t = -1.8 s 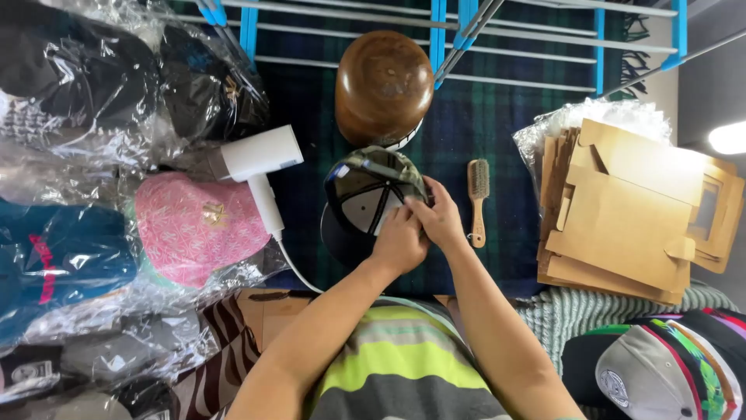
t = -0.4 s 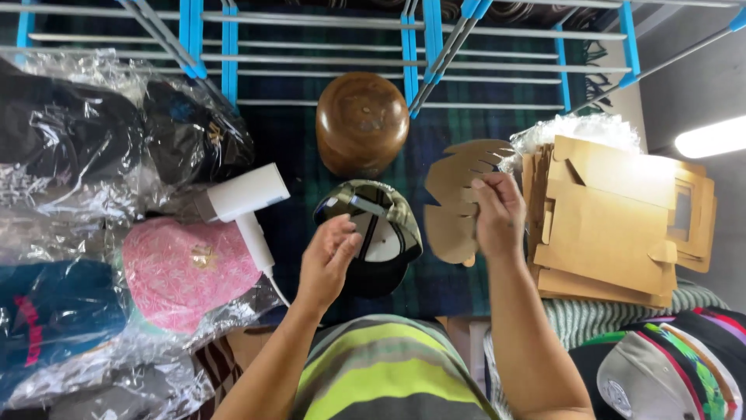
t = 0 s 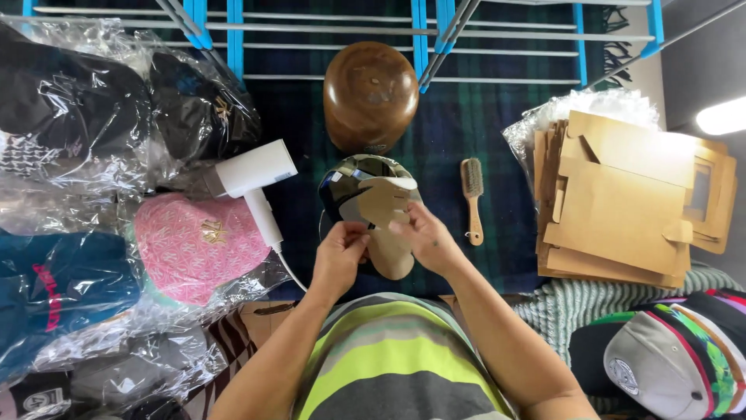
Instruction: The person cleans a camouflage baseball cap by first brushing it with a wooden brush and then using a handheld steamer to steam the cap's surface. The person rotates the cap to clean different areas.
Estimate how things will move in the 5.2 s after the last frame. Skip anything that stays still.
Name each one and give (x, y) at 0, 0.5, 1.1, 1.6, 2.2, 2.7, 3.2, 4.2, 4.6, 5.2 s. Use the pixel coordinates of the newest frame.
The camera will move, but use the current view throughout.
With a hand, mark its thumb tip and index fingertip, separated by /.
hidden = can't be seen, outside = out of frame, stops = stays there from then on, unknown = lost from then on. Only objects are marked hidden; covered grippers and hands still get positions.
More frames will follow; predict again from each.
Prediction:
camouflage baseball cap: (368, 204) (369, 210) (387, 210) (382, 212) (378, 208) (376, 213) (376, 213) (373, 219) (371, 193) (376, 196)
slotted cardboard cap insert: (384, 224) (361, 209) (389, 215) (379, 216) (366, 217) (366, 224) (363, 224) (388, 225) (385, 198) (393, 196)
left hand: (368, 238)/(365, 229) (338, 214)/(336, 206) (359, 208)/(362, 212) (352, 215)/(356, 205) (342, 214)/(345, 213) (344, 217)/(346, 210) (337, 219)/(350, 204) (351, 219)/(355, 230) (360, 193)/(367, 181) (385, 214)/(395, 193)
right hand: (386, 219)/(388, 214) (388, 217)/(376, 202) (415, 205)/(410, 192) (401, 206)/(397, 203) (383, 212)/(375, 205) (358, 206)/(367, 201) (363, 204)/(365, 191) (414, 222)/(417, 216) (406, 212)/(408, 200) (412, 211)/(411, 207)

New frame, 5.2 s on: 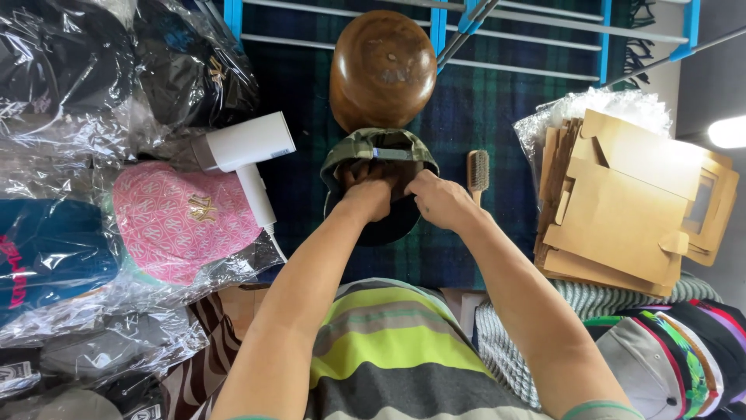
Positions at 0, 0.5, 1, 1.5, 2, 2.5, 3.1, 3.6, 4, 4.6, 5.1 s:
camouflage baseball cap: (378, 178) (373, 177) (374, 180) (365, 183) (367, 181) (364, 179) (364, 179) (369, 180) (375, 172) (391, 161) (380, 80)
slotted cardboard cap insert: (394, 180) (390, 185) (393, 184) (371, 189) (374, 186) (373, 177) (355, 186) (364, 186) (370, 204) hidden hidden
left hand: (385, 198)/(396, 177) (395, 169)/(395, 165) (396, 173)/(385, 179) (363, 228)/(345, 178) (358, 221)/(352, 191) (314, 189)/(296, 177) (327, 194)/(290, 165) (333, 191)/(306, 168) (364, 229)/(340, 192) (319, 118)/(329, 70) (355, 14)/(349, 23)
right hand: (412, 197)/(411, 193) (402, 199)/(408, 193) (406, 192)/(411, 190) (404, 186)/(407, 189) (403, 185)/(403, 181) (345, 195)/(336, 189) (356, 208)/(359, 200) (390, 210)/(389, 195) (375, 161)/(373, 162) (431, 177)/(403, 118) (416, 21)/(427, 15)

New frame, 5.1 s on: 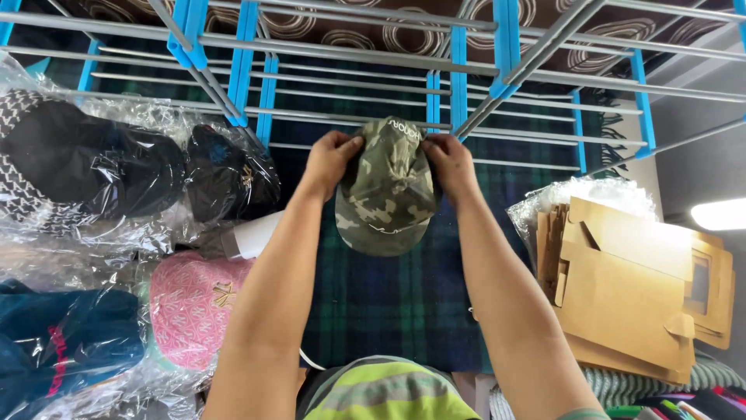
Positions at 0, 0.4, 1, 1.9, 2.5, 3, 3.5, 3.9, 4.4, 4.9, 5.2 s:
camouflage baseball cap: (386, 187) (386, 194) (386, 267) (383, 267) (381, 264) (382, 263) (382, 267) (381, 274) (382, 269) (383, 265) (386, 272)
round wooden hat block: (384, 185) (384, 194) (383, 210) hidden hidden hidden hidden hidden hidden hidden hidden
wooden brush: (473, 313) (473, 313) (473, 313) (473, 313) (473, 313) (473, 313) (473, 313) (473, 313) (473, 313) (473, 313) (476, 295)
left hand: (365, 139)/(359, 144) (357, 149)/(350, 150) (348, 227)/(345, 208) (319, 240)/(318, 232) (340, 294)/(335, 277) (343, 294)/(336, 276) (339, 297)/(333, 277) (350, 246)/(343, 217) (363, 214)/(362, 202) (338, 277)/(327, 263) (333, 292)/(321, 278)
right hand: (414, 144)/(423, 137) (419, 151)/(415, 157) (420, 227)/(424, 209) (442, 225)/(431, 215) (421, 289)/(423, 281) (419, 289)/(420, 287) (432, 266)/(433, 247) (415, 235)/(418, 211) (414, 216)/(407, 207) (421, 290)/(423, 276) (465, 281)/(474, 279)

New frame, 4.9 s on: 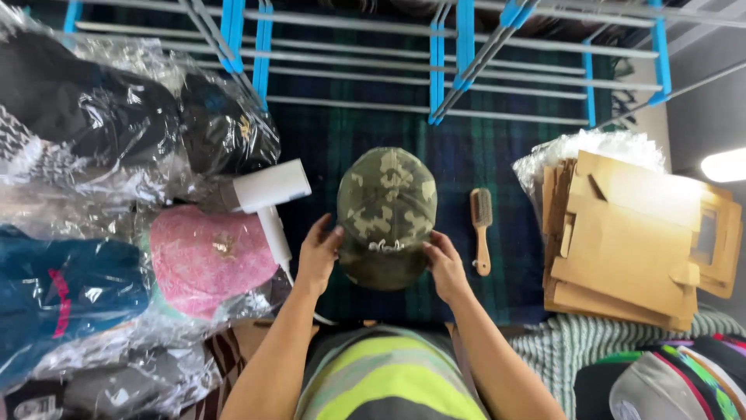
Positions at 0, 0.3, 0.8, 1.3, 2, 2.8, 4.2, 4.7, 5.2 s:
wooden brush: (481, 229) (483, 231) (449, 208) (438, 185) (442, 246) (446, 214) (375, 141) (338, 153) (319, 218)
left hand: (341, 228)/(329, 217) (336, 244)/(324, 231) (393, 233)/(350, 197) (396, 235)/(354, 197) (395, 236)/(355, 200) (400, 237)/(361, 199) (375, 137)/(364, 144) (337, 170)/(328, 170) (314, 224)/(313, 218)
right hand: (424, 244)/(426, 231) (468, 236)/(477, 235) (450, 228)/(463, 202) (441, 186)/(439, 193) (446, 243)/(441, 238) (452, 228)/(447, 223) (428, 213)/(433, 211) (433, 188)/(434, 174) (431, 188)/(433, 169)

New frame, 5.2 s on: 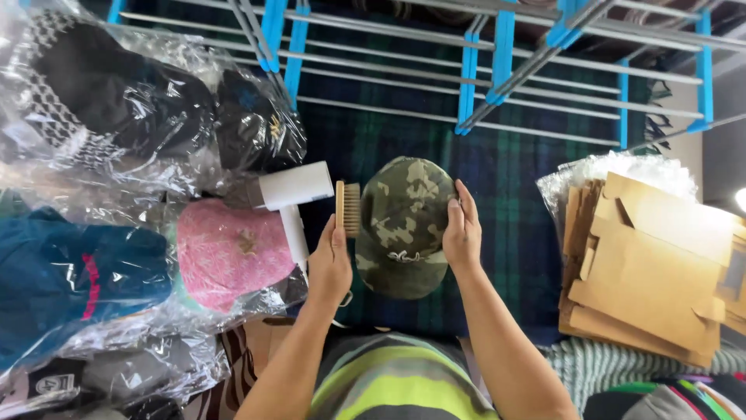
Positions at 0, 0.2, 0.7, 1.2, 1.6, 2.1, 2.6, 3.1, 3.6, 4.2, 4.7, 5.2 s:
camouflage baseball cap: (404, 228) (404, 232) (407, 230) (409, 228) (405, 232) (404, 230) (418, 212) (404, 229) (406, 228) (404, 221) stops
wooden brush: (344, 222) (343, 228) (349, 205) (375, 228) (346, 221) (395, 156) (373, 200) (398, 176) (451, 213) (460, 261) (444, 288) (467, 271)
left hand: (337, 227)/(335, 219) (347, 244)/(337, 225) (341, 208)/(340, 207) (373, 245)/(359, 221) (343, 223)/(344, 221) (392, 162)/(383, 170) (401, 207)/(386, 201) (371, 253)/(349, 239) (364, 254)/(363, 249) (359, 254)/(361, 252) (356, 257)/(358, 259) (356, 256)/(358, 258)
right hand: (457, 201)/(460, 182) (456, 202)/(461, 183) (458, 200)/(463, 185) (455, 202)/(461, 186) (456, 201)/(461, 187) (457, 202)/(461, 190) (396, 242)/(403, 213) (421, 194)/(421, 179) (474, 241)/(469, 233) (465, 287)/(463, 281) (461, 303)/(465, 293) (475, 286)/(487, 287)

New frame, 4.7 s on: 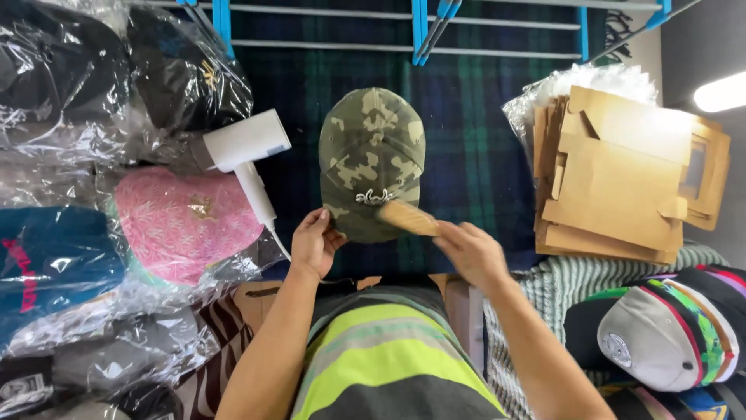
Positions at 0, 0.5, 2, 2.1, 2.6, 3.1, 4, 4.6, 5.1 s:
wooden brush: (420, 223) (442, 204) (393, 228) (384, 202) (457, 166) (432, 227) (376, 172) (397, 194) (447, 202)
left hand: (326, 208)/(329, 210) (326, 207)/(328, 209) (336, 216)/(339, 221) (335, 216)/(338, 220) (334, 215)/(339, 217) (337, 218)/(343, 221) (376, 195)/(356, 164) (398, 214)/(382, 196) (261, 167)/(241, 169)
right hand: (438, 235)/(441, 224) (451, 217)/(463, 216) (416, 232)/(422, 219) (403, 217)/(409, 202) (449, 190)/(449, 194) (436, 241)/(437, 236) (394, 229)/(391, 216) (406, 257)/(385, 218) (429, 233)/(425, 216)

